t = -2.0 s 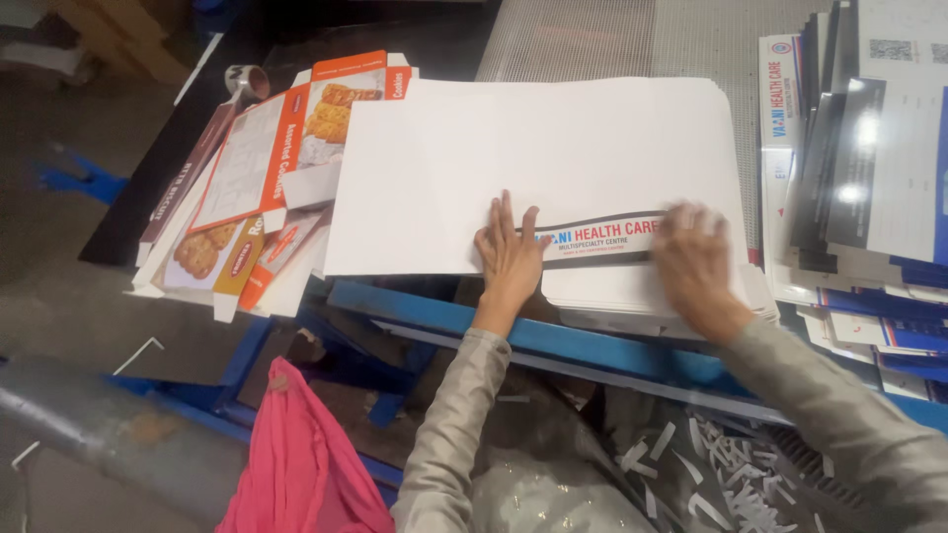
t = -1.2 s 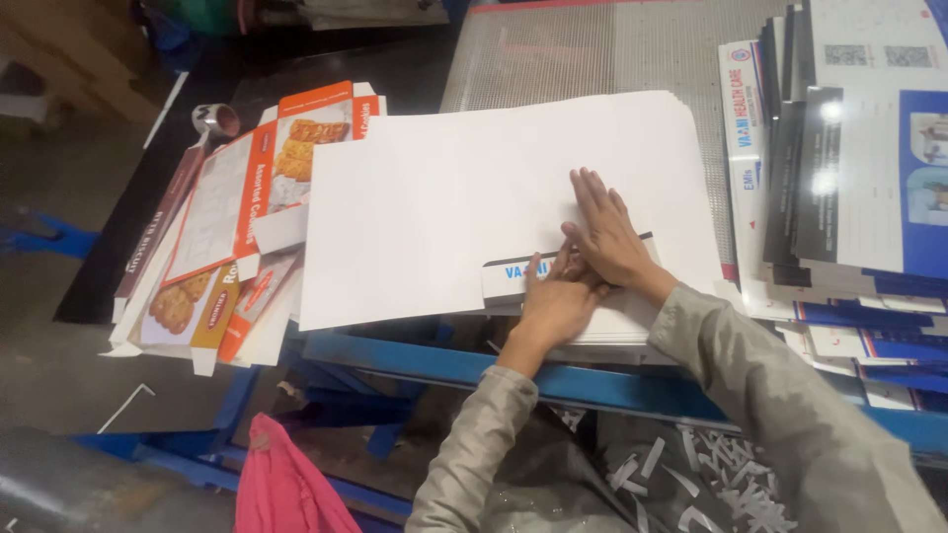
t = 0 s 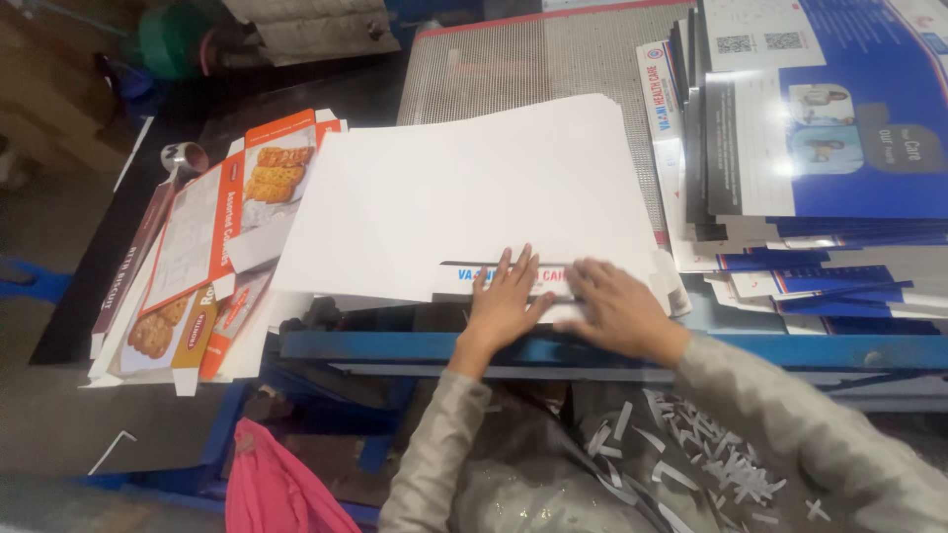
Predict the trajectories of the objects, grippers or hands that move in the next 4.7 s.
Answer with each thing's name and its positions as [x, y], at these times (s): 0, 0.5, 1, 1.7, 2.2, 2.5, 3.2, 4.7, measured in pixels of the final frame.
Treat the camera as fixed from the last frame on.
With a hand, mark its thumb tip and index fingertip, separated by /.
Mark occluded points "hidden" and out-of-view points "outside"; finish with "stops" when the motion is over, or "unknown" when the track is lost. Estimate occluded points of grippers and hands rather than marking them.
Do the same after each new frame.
blue and white printed folder: [462, 210] [478, 229] [468, 116] [847, 131] [761, 139] stops
blue and white printed folder: hidden hidden [605, 283] [605, 283] [480, 216] [479, 220] [461, 181] [460, 193]
left hand: [553, 296]/[533, 254] [487, 317]/[504, 292] [341, 148]/[362, 126] [602, 320]/[574, 251] [549, 321]/[538, 279] [548, 320]/[545, 293] [555, 263]/[561, 248] [553, 264]/[556, 249]
right hand: [561, 322]/[572, 269] [578, 339]/[600, 321] [618, 332]/[626, 325] [816, 211]/[796, 191] [651, 327]/[633, 282] [638, 283]/[626, 275] [565, 250]/[565, 245] [562, 253]/[560, 246]

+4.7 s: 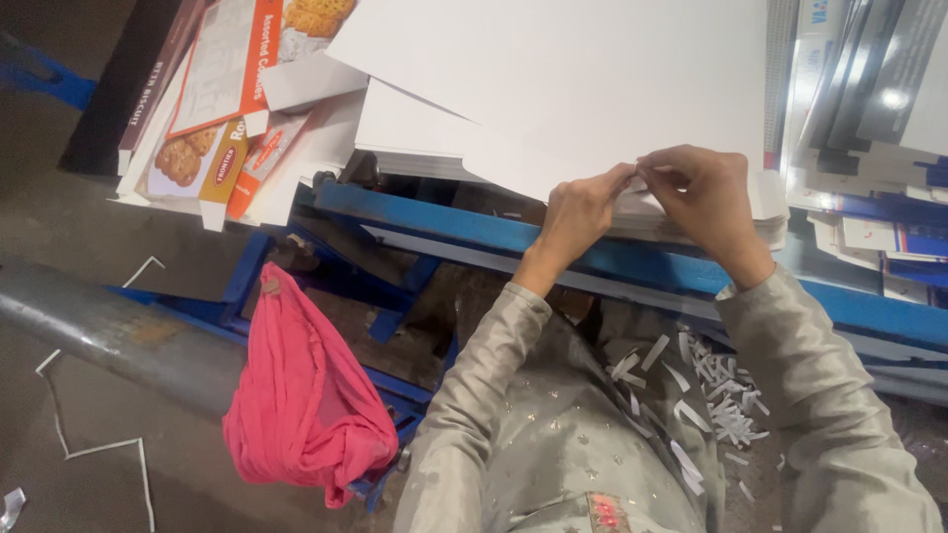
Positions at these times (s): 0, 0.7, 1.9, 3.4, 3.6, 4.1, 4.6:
blue and white printed folder: [548, 67] [541, 61] [543, 65] [540, 63] [535, 68] [544, 119] [580, 132]
left hand: [623, 184]/[631, 167] [621, 181]/[620, 173] [554, 140]/[536, 107] [622, 181]/[626, 172] [623, 174]/[631, 141] [646, 276]/[642, 214] [572, 240]/[584, 214]
right hand: [643, 172]/[642, 162] [683, 193]/[678, 188] [709, 131]/[727, 99] [615, 114]/[634, 52] [621, 187]/[658, 120] [665, 268]/[661, 242] [727, 252]/[708, 247]

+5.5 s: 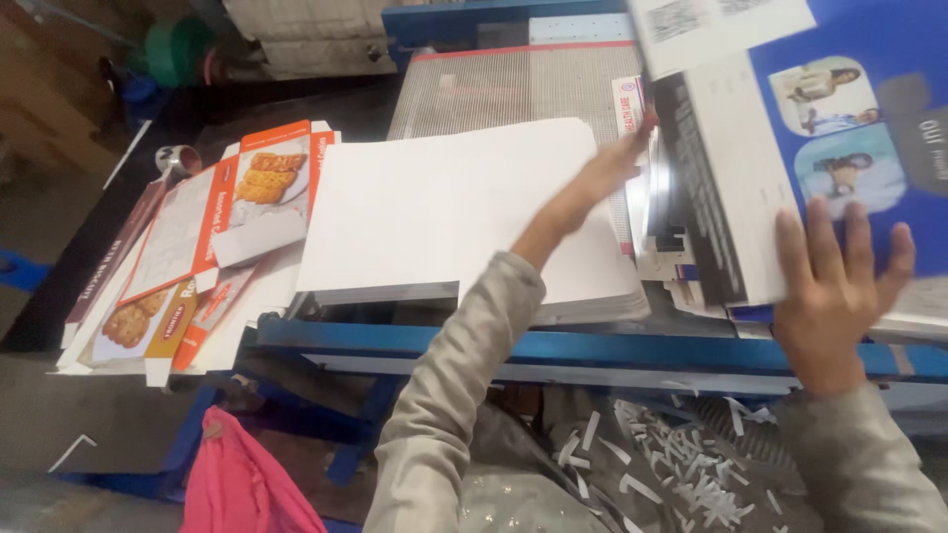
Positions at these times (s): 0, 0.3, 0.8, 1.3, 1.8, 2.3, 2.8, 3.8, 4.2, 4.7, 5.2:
blue and white printed folder: [815, 126] [816, 144] [791, 132] [782, 139] stops
blue and white printed folder: [462, 219] [462, 219] [462, 219] [462, 219] [468, 200] [453, 202] [452, 201] [442, 197] [446, 198] [458, 194] [455, 188]
left hand: [647, 124]/[648, 110] [565, 283]/[538, 247] [556, 311]/[528, 267] [556, 311]/[531, 266] [526, 300]/[518, 280] [578, 275]/[579, 263] [574, 277]/[578, 265] [561, 256]/[552, 255] [572, 255]/[562, 254] [488, 235]/[459, 223] [516, 248]/[521, 227]
right hand: [799, 256]/[788, 230] [783, 225]/[774, 202] [755, 217]/[748, 188] [659, 273]/[651, 216] [628, 289]/[613, 276] [592, 276]/[585, 256] [587, 279]/[585, 262] [602, 344]/[596, 335] [574, 263]/[577, 258] [609, 235]/[615, 234] [573, 227]/[576, 218]

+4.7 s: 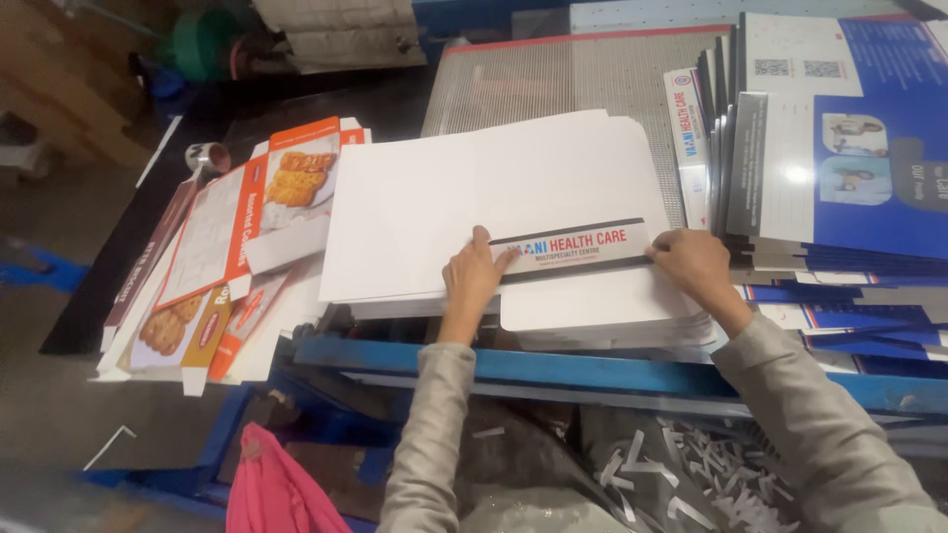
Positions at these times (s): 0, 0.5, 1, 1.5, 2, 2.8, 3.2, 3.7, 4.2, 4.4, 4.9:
blue and white printed folder: [486, 207] [483, 206] [487, 211] [491, 207] [496, 213] [492, 233] [514, 230] [728, 160] [899, 198] [893, 144] [853, 145]
left hand: [517, 250]/[485, 236] [548, 264]/[552, 239] [550, 268]/[557, 241] [590, 277]/[597, 257] [592, 311]/[588, 270] [610, 332]/[605, 327] [512, 322]/[528, 300] [502, 112]/[549, 125] [735, 65]/[777, 100] [721, 135]/[711, 131] [588, 342]/[561, 287]
right hand: [650, 248]/[656, 246] [611, 240]/[614, 230] [568, 219]/[578, 172] [582, 197]/[588, 156] [615, 324]/[621, 274] [624, 325]/[630, 323] [659, 335]/[663, 336] [726, 326]/[755, 342] [848, 346]/[845, 318] [864, 245]/[847, 221] [793, 268]/[778, 211]

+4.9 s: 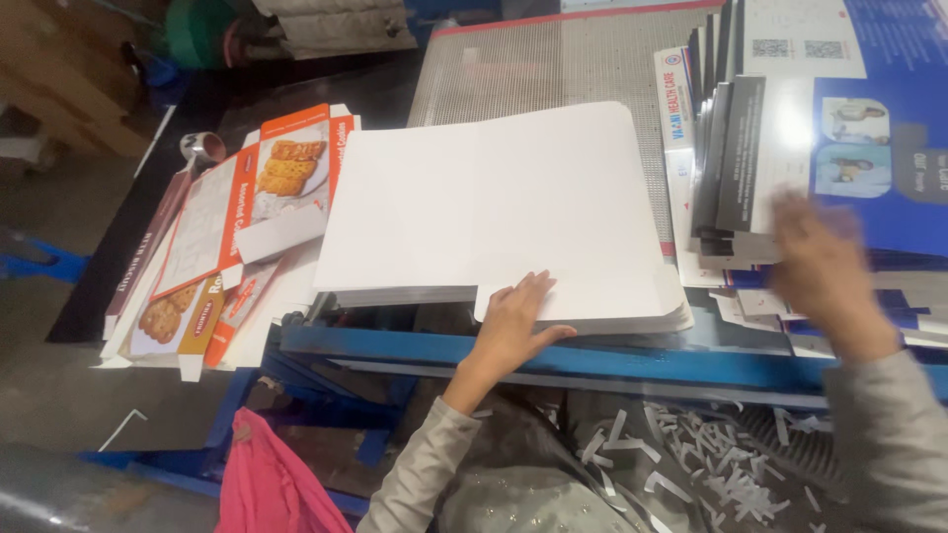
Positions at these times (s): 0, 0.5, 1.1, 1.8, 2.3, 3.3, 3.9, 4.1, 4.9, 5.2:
blue and white printed folder: [486, 210] [476, 216] [468, 214] [466, 208] [464, 213] [464, 197] [470, 182] stops
left hand: [574, 332]/[549, 278] [585, 325]/[556, 281] [602, 280]/[603, 270] [598, 281]/[600, 270] [584, 269]/[583, 271] [520, 244]/[486, 227] [511, 246]/[500, 206] [506, 247]/[500, 211] [579, 268]/[582, 252] [580, 265]/[589, 242]
right hand: [780, 259]/[765, 201] [672, 313]/[656, 298] [611, 276]/[611, 263] [613, 275]/[612, 261] [683, 276]/[684, 272] [624, 241]/[632, 237] [517, 249]/[507, 235] [508, 263]/[496, 239] [558, 208]/[566, 162] [556, 189]/[567, 151]

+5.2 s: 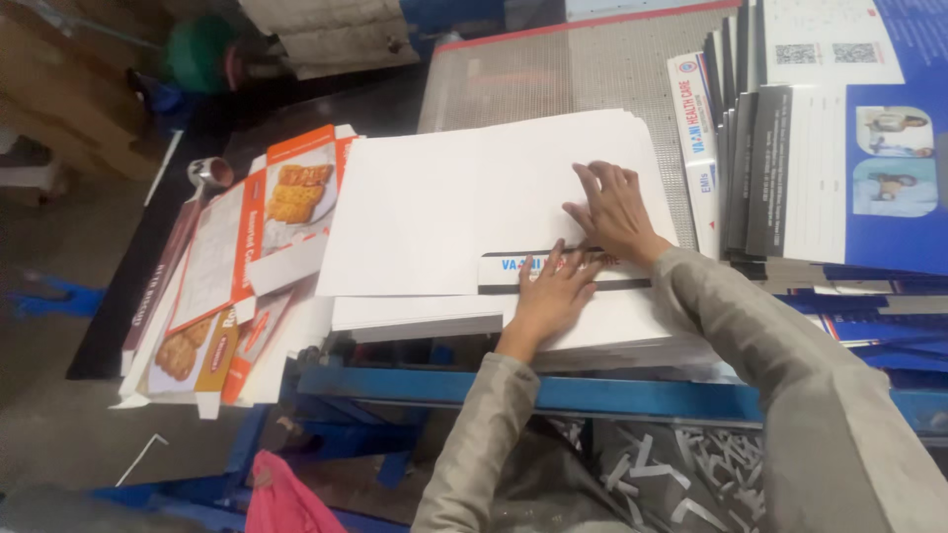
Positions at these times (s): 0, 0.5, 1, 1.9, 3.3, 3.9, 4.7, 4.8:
blue and white printed folder: [481, 207] [493, 241] [478, 259] [854, 197] [899, 150] stops
blue and white printed folder: hidden hidden hidden [488, 275] [488, 275] [480, 269] [473, 264] [474, 259]
left hand: [594, 286]/[602, 259] [587, 354]/[549, 289] [583, 360]/[592, 340] [563, 132]/[616, 131] [602, 361]/[583, 307] [616, 332]/[619, 313] [613, 325]/[610, 317] [611, 326]/[610, 317]
right hand: [565, 205]/[575, 164] [599, 380]/[602, 321] [612, 368]/[608, 362] [756, 364]/[761, 362] [680, 360]/[658, 327] [633, 336]/[620, 311] [637, 326]/[632, 305] [630, 327]/[626, 311]

